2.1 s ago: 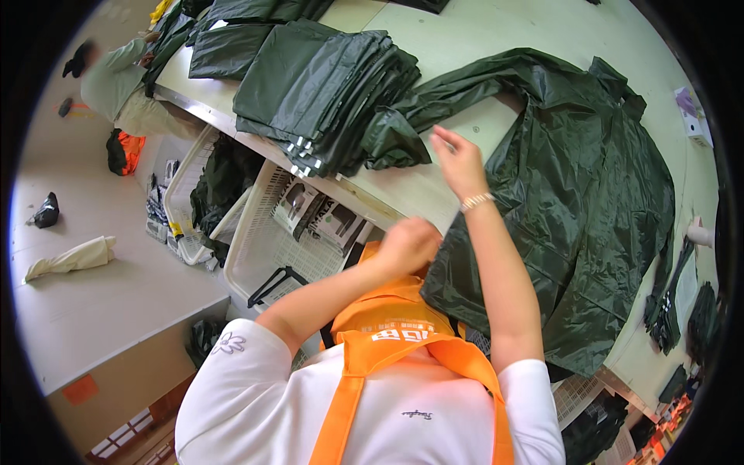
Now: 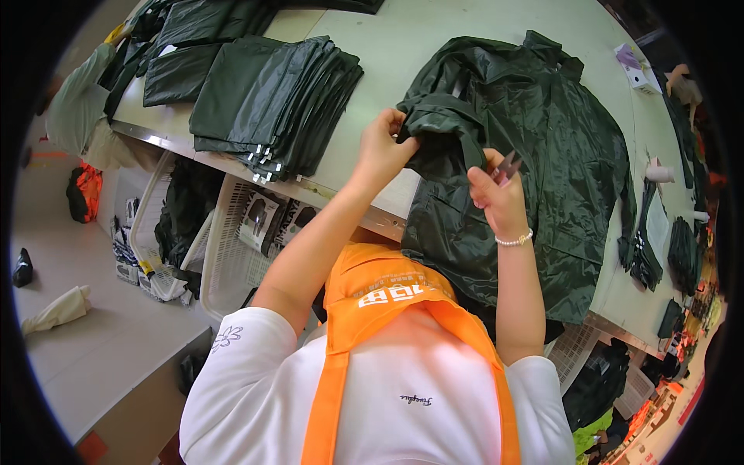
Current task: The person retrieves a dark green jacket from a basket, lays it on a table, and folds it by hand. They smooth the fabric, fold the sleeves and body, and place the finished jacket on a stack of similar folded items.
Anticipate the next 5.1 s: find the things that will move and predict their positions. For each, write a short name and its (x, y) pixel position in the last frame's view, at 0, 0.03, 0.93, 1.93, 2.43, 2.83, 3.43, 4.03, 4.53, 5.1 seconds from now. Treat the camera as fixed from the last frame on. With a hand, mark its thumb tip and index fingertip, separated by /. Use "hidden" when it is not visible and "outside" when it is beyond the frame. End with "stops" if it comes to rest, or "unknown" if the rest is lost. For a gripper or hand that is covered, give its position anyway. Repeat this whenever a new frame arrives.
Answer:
dark green rain jacket: (529, 174) (532, 177) (533, 176) (523, 175) (551, 198) (556, 195) (538, 190) (548, 188) (555, 201) (550, 196)
small red thread snips: (506, 169) (507, 173) (499, 228) (499, 227) (598, 297) (625, 274) (613, 304) (624, 283) stops
left hand: (418, 136)/(406, 126) (425, 144)/(414, 133) (429, 190)/(430, 184) (401, 212)/(420, 175) (523, 281)/(538, 252) (511, 278)/(525, 247) (606, 253)/(603, 246) (611, 259)/(608, 264) (613, 282)/(612, 272) (610, 278)/(607, 270)
right hand: (467, 176)/(473, 171) (469, 175)/(475, 171) (481, 214)/(492, 218) (489, 224)/(504, 216) (598, 289)/(599, 289) (626, 262)/(624, 263) (606, 294)/(603, 290) (616, 277)/(622, 269) (619, 275)/(617, 275) (618, 284)/(617, 281)

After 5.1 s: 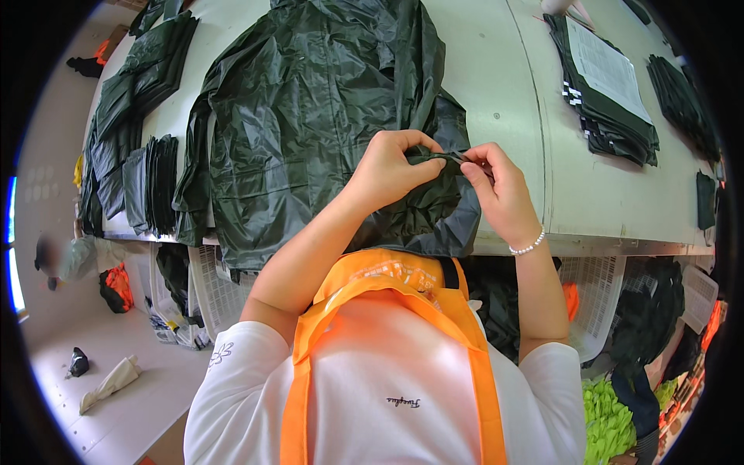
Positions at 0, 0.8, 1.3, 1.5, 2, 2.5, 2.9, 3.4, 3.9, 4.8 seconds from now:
dark green rain jacket: (325, 122) (327, 124) (329, 125) (328, 125) (332, 124) (323, 130) (323, 130) (328, 139) (326, 139) (326, 115)
small red thread snips: (477, 165) (479, 167) (474, 163) (483, 152) (474, 177) (462, 208) (536, 192) (506, 228) (467, 214) (587, 166)
left hand: (437, 166)/(430, 157) (436, 166)/(429, 157) (436, 168)/(430, 159) (435, 160)/(432, 153) (434, 129)/(438, 107) (400, 137)/(387, 128) (377, 155)/(366, 160) (426, 184)/(423, 174) (443, 198)/(435, 199) (365, 214)/(350, 178)
right hand: (463, 168)/(469, 163) (462, 169)/(471, 165) (459, 165)/(470, 158) (467, 164)/(470, 148) (453, 136)/(471, 125) (438, 181)/(462, 188) (520, 174)/(531, 163) (494, 200)/(502, 196) (475, 205)/(483, 202) (486, 95)/(490, 93)

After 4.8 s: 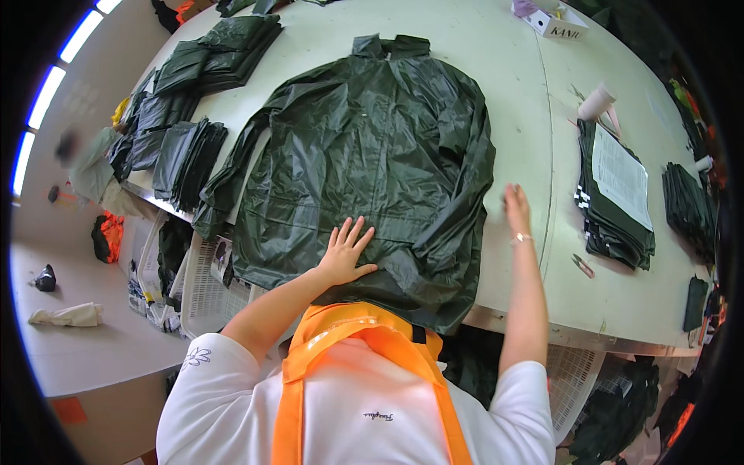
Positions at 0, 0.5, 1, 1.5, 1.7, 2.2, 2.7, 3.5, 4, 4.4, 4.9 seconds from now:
dark green rain jacket: (366, 169) (289, 221) (173, 339) (321, 420) (345, 436) (280, 197) (335, 183) (379, 177) (392, 176) (387, 169) (388, 135)
left hand: (374, 264)/(370, 229) (325, 180)/(334, 165) (113, 347)/(130, 344) (122, 389)/(134, 397) (184, 352)/(187, 358) (207, 282)/(204, 268) (222, 186)/(209, 192) (303, 69)/(302, 74) (273, 70)/(265, 76) (259, 193)/(244, 174) (275, 131)/(266, 115)
right hand: (505, 187)/(509, 185) (389, 220)/(380, 217) (381, 277)/(405, 251) (436, 446)/(466, 445) outside (252, 31)/outside (448, 161)/(461, 140) (525, 130)/(536, 144) (517, 119)/(527, 119) (411, 225)/(437, 204) (421, 148)/(444, 130)

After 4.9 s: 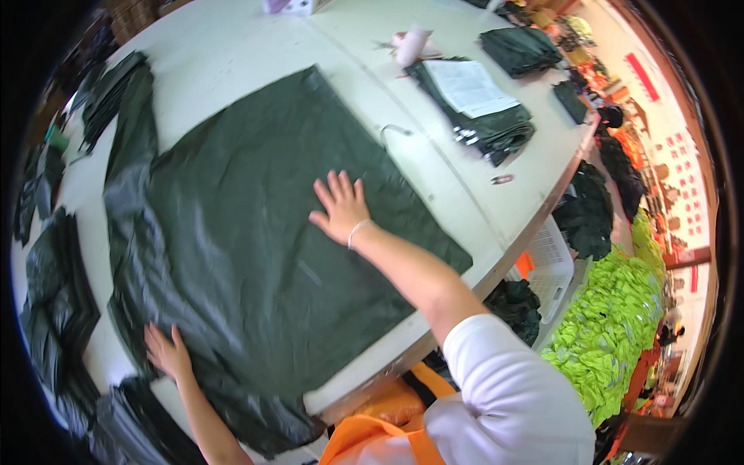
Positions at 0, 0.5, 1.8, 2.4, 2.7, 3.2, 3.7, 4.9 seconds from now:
dark green rain jacket: (267, 232) (271, 274) (294, 320) (271, 271) (280, 278) (285, 289) (281, 279) (267, 268)
left hand: (174, 330)/(151, 323) (195, 390)/(171, 389) outside/(279, 461) (193, 406)/(190, 401) (206, 412)/(212, 423) (210, 399)/(208, 410) (201, 401)/(191, 399) (167, 281)/(132, 275)
right hand: (319, 220)/(323, 186) (465, 247)/(473, 236) (496, 286)/(490, 283) (439, 182)/(440, 183) (442, 199)/(446, 200) (361, 349)/(378, 360) (442, 180)/(438, 187) (328, 160)/(303, 144)

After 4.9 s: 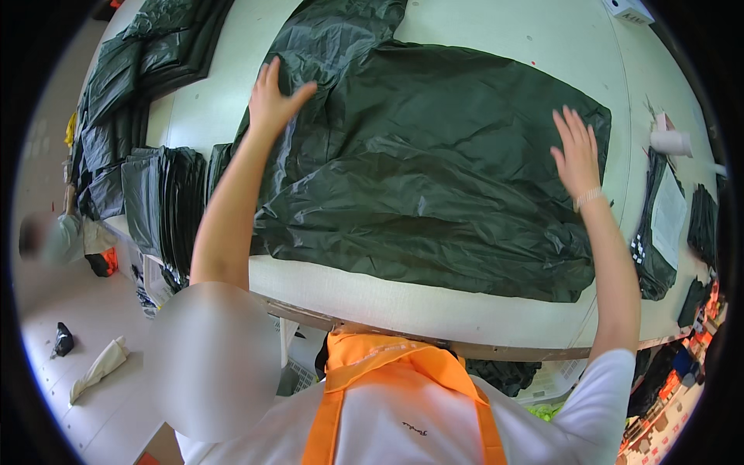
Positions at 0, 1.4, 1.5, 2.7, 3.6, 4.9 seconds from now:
dark green rain jacket: (424, 169) (402, 241) (405, 239) (391, 303) (434, 226) (375, 216)
left hand: (314, 94)/(277, 62) (318, 286)/(316, 272) (320, 288)/(317, 274) (273, 188)/(259, 161) (349, 195)/(328, 156) (437, 189)/(442, 197)
right hand: (560, 150)/(558, 116) (512, 190)/(511, 180) (474, 153)/(473, 143) unknown

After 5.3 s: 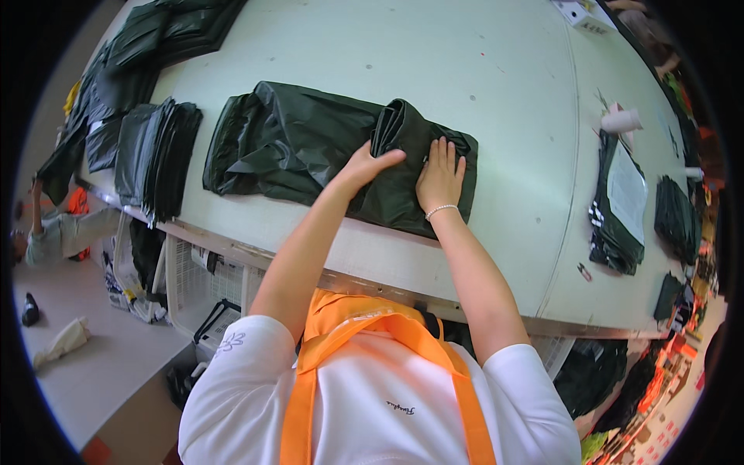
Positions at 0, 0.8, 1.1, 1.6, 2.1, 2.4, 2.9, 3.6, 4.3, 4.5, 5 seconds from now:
dark green rain jacket: (337, 151) (296, 138) (296, 138) (296, 138) (296, 138) (296, 138) (296, 138) (296, 138) (296, 138) (296, 138) (303, 145)
folded dark green rain pants: (102, 142) (102, 142) (102, 142) (110, 143) (81, 125) (158, 75) (166, 68) (398, 165) (414, 159) (402, 163) (388, 160)
left hand: (396, 154)/(393, 149) (361, 163)/(348, 113) (121, 138)/(114, 152) (110, 153)/(117, 148) (68, 139)/(73, 131) (165, 79)/(171, 83) (138, 98)/(172, 93) (331, 152)/(344, 154) (356, 132)/(360, 130) (343, 142)/(336, 145) (289, 121)/(278, 127)
right hand: (430, 162)/(438, 141) (462, 156)/(465, 133) (321, 99)/(324, 84) (160, 131)/(153, 127) (158, 109)/(157, 100) (186, 67)/(208, 68) (189, 56)/(192, 58) (468, 189)/(489, 187) (467, 191)/(494, 172) (456, 190)/(480, 169) (392, 176)/(393, 140)

